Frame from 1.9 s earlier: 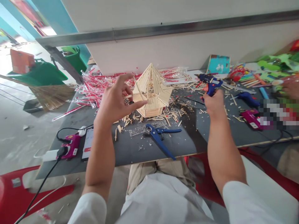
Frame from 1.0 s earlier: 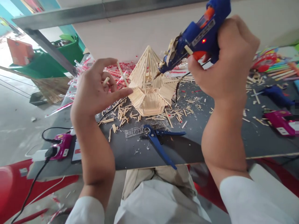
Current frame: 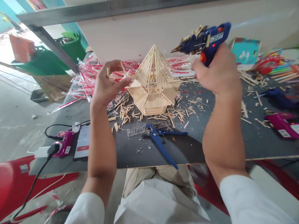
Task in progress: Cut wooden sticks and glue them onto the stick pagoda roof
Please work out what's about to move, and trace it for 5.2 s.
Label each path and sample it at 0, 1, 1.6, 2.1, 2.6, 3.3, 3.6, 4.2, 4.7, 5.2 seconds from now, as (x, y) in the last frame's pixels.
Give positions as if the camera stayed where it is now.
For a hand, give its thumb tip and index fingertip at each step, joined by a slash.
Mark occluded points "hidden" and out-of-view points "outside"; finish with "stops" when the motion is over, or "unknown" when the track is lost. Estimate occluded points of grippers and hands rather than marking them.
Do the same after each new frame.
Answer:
blue hot glue gun: (206, 42) (183, 59) (220, 45) (199, 54) (199, 55) (198, 57) (201, 56) (200, 56) (200, 53) (200, 52)
wooden stick pagoda: (154, 83) (147, 86) stops
short wooden stick: (108, 72) hidden hidden hidden (115, 85) stops
left hand: (134, 80)/(124, 64) (130, 103)/(127, 91) (132, 107)/(129, 94) (132, 103)/(126, 82) (131, 99)/(125, 80) (131, 100)/(124, 80) stops
right hand: (196, 64)/(200, 57) (172, 67)/(176, 72) (205, 63)/(211, 49) (197, 68)/(196, 54) (199, 68)/(196, 52) (198, 69)/(193, 56) (200, 68)/(195, 57) (201, 70)/(194, 55) (199, 69)/(195, 56) (201, 68)/(195, 52)

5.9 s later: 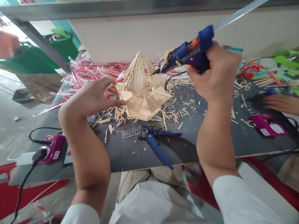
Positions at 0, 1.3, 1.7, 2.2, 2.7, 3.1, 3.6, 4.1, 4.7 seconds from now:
blue hot glue gun: (192, 52) (191, 49) (190, 49) (189, 48) (189, 48) (189, 48) (211, 42) (197, 89) hidden
short wooden stick: hidden hidden hidden hidden hidden hidden hidden (128, 81) (149, 77)
short wooden stick: (109, 87) (110, 88) (110, 88) (110, 88) (110, 88) (110, 88) (105, 82) (109, 81) hidden
left hand: (126, 102)/(118, 85) (126, 102)/(119, 86) (126, 103)/(119, 86) (127, 102)/(120, 85) (125, 103)/(121, 86) (126, 103)/(121, 86) (126, 97)/(117, 72) (134, 97)/(126, 64) (155, 101)/(147, 64)
right hand: (191, 70)/(186, 45) (186, 65)/(186, 47) (185, 64)/(185, 47) (180, 62)/(186, 47) (180, 62)/(185, 43) (179, 62)/(185, 45) (194, 62)/(204, 52) (192, 92)/(197, 92) (149, 94)/(149, 78)

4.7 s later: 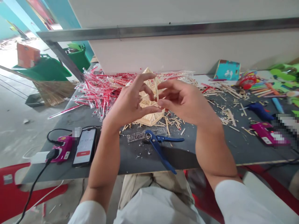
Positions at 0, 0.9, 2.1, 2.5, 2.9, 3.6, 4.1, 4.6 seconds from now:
short wooden stick: (157, 89) (154, 99) (155, 87) stops
short wooden stick: hidden hidden (136, 86) (142, 87) (144, 88) stops
left hand: (161, 108)/(155, 79) (157, 95)/(153, 101) (144, 91)/(143, 94) (149, 90)/(147, 91) stops
right hand: (157, 102)/(157, 89) (156, 112)/(151, 85) (158, 100)/(150, 77) (157, 100)/(150, 78) (156, 99)/(148, 79) (160, 98)/(148, 78) stops

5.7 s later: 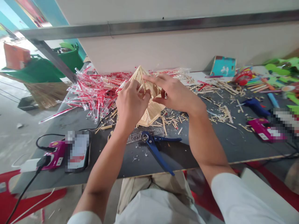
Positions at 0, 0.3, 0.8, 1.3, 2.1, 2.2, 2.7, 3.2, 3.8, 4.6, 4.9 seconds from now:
short wooden stick: (141, 88) (141, 88) (144, 90) (141, 92) (141, 91) (141, 91) (142, 90) (141, 90) (130, 88) hidden hidden
left hand: (146, 91)/(142, 94) (147, 91)/(143, 92) (147, 89)/(149, 77) (143, 90)/(147, 79) (144, 88)/(148, 77) (145, 88)/(147, 77) (144, 88)/(147, 78) (145, 88)/(147, 76) (143, 94)/(134, 85) (143, 98)/(139, 75) (146, 95)/(144, 84)
right hand: (156, 100)/(142, 78) (154, 98)/(147, 75) (152, 97)/(149, 81) (152, 102)/(149, 83) (150, 92)/(152, 86) (150, 92)/(152, 86) (154, 97)/(156, 91) (153, 97)/(155, 89) (158, 95)/(157, 89) (163, 100)/(164, 91) (160, 103)/(154, 78)

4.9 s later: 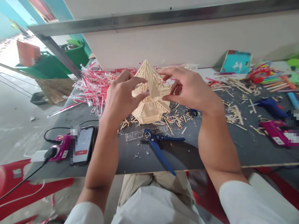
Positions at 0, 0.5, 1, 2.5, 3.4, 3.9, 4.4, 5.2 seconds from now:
wooden stick pagoda: (149, 93) (149, 93) (149, 93) (149, 93) (149, 93) (149, 93) (149, 93) (141, 92)
left hand: (148, 92)/(147, 81) (151, 94)/(148, 84) (152, 100)/(146, 80) (143, 98)/(142, 78) (137, 92)/(142, 97) (133, 91)/(138, 97) (136, 91)/(137, 99) (134, 102)/(132, 106)
right hand: (163, 100)/(157, 74) (158, 101)/(151, 76) (156, 101)/(151, 74) (152, 100)/(148, 79) (145, 85)/(151, 89) (147, 85)/(152, 89) (147, 85)/(152, 88) (152, 83)/(152, 77)

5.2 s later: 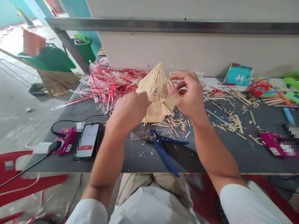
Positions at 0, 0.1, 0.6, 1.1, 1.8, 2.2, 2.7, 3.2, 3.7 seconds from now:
short wooden stick: hidden hidden (156, 81) (155, 86) (157, 95) (156, 92) (158, 89) (156, 90) (156, 91)
left hand: (149, 102)/(144, 106) (148, 103)/(143, 107) (159, 88)/(157, 84) (160, 89)/(157, 90) (156, 108)/(157, 117) (157, 104)/(158, 113) (158, 104)/(158, 109) stops
right hand: (168, 86)/(169, 81) (166, 89)/(165, 81) (164, 96)/(161, 106) (167, 98)/(167, 106) (171, 82)/(174, 78) (174, 75)/(178, 72) (164, 68)/(176, 54) (161, 79)/(180, 51) unknown

